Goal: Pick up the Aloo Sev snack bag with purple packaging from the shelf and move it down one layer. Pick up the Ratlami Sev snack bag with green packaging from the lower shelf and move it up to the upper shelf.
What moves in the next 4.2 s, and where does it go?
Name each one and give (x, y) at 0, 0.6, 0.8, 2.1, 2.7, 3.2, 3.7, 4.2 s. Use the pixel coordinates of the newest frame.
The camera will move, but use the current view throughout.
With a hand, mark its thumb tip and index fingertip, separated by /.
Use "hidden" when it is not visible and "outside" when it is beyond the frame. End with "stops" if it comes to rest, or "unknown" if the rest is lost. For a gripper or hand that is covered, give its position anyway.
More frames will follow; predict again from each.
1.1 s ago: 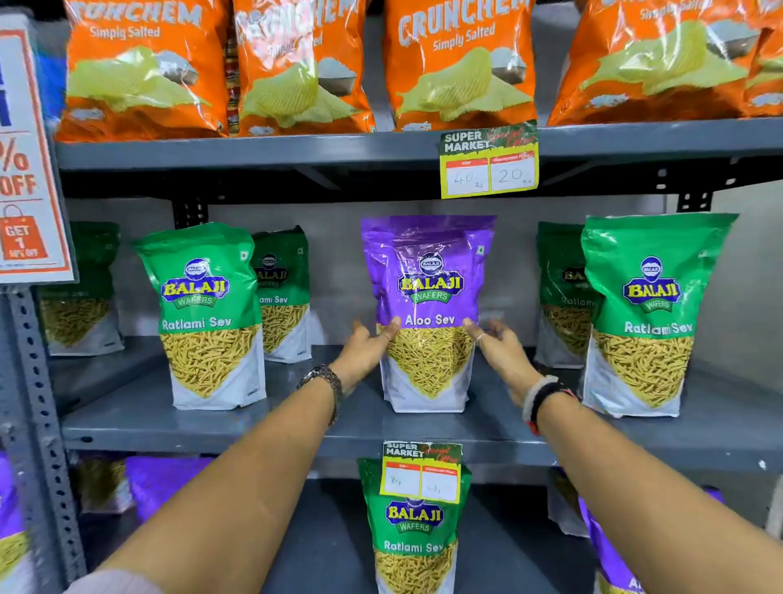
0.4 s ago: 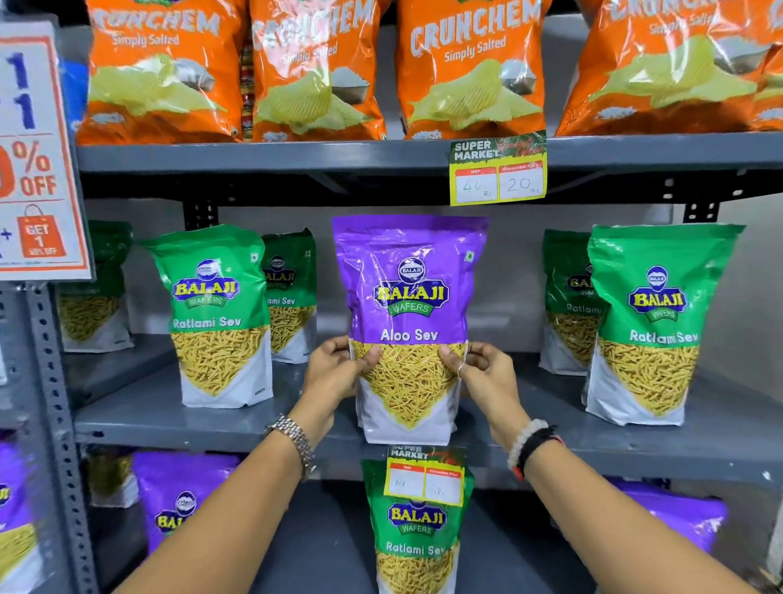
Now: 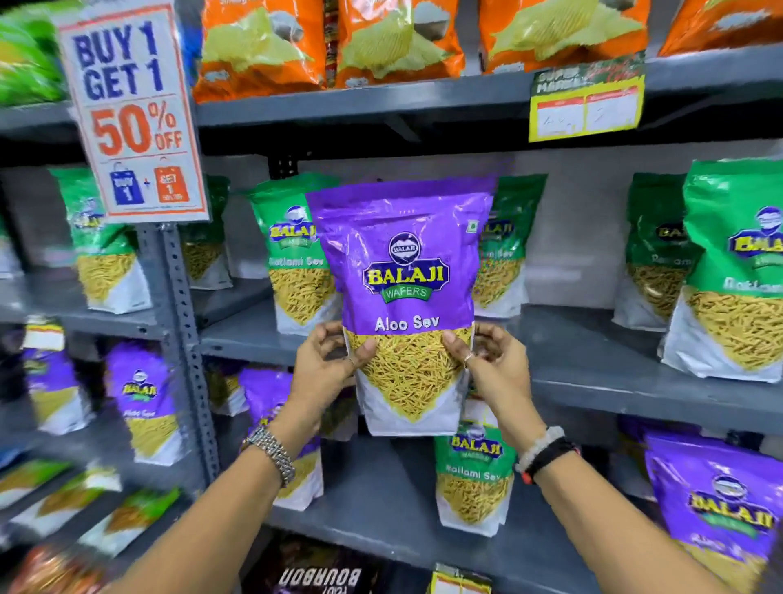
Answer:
purple Aloo Sev snack bag: (407, 309) (373, 461) (377, 461) (376, 449) stops
green Ratlami Sev snack bag: (475, 469) (475, 469) (475, 469) (466, 463) (503, 490) (598, 530) (619, 335) (518, 272)
left hand: (373, 346)/(355, 330) (352, 491)/(331, 474) (351, 496)/(337, 468) (451, 491)/(442, 474) (492, 519)/(476, 499) (578, 588)/(559, 541) (601, 406)/(567, 372) (506, 308)/(489, 300)
right hand: (443, 335)/(458, 331) (398, 489)/(414, 478) (399, 485)/(413, 473) (487, 503)/(512, 488) (518, 535)/(527, 516) outside/(637, 572) (649, 409)/(665, 377) (538, 316)/(551, 303)

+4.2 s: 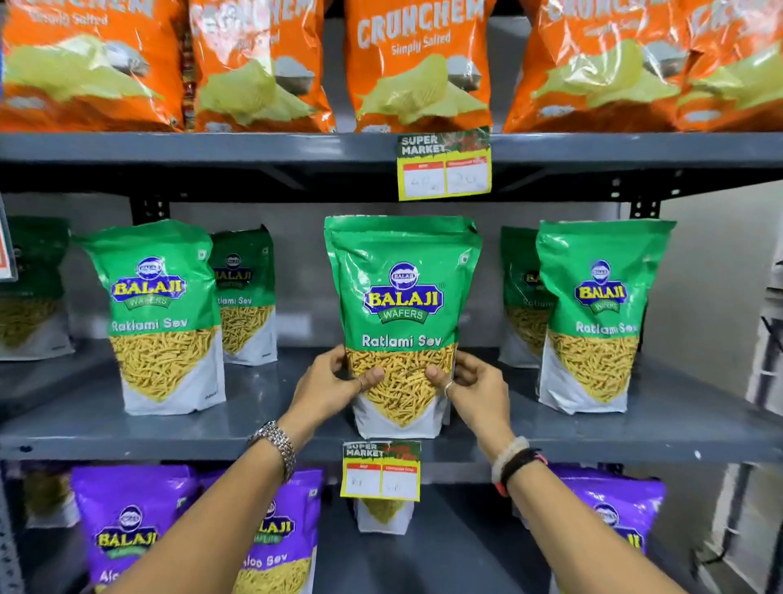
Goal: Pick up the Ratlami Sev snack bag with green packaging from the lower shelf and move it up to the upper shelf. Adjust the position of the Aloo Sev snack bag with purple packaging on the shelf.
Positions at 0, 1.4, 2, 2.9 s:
purple Aloo Sev snack bag: (275, 539) (275, 539) (268, 541) (374, 548)
green Ratlami Sev snack bag: (401, 326) (374, 340) stops
left hand: (390, 367)/(376, 357) (241, 579)/(241, 572) outside/(233, 578) outside/(346, 567)
right hand: (425, 370)/(437, 355) (372, 553)/(369, 549) (300, 593)/(304, 571) (403, 589)/(409, 574)

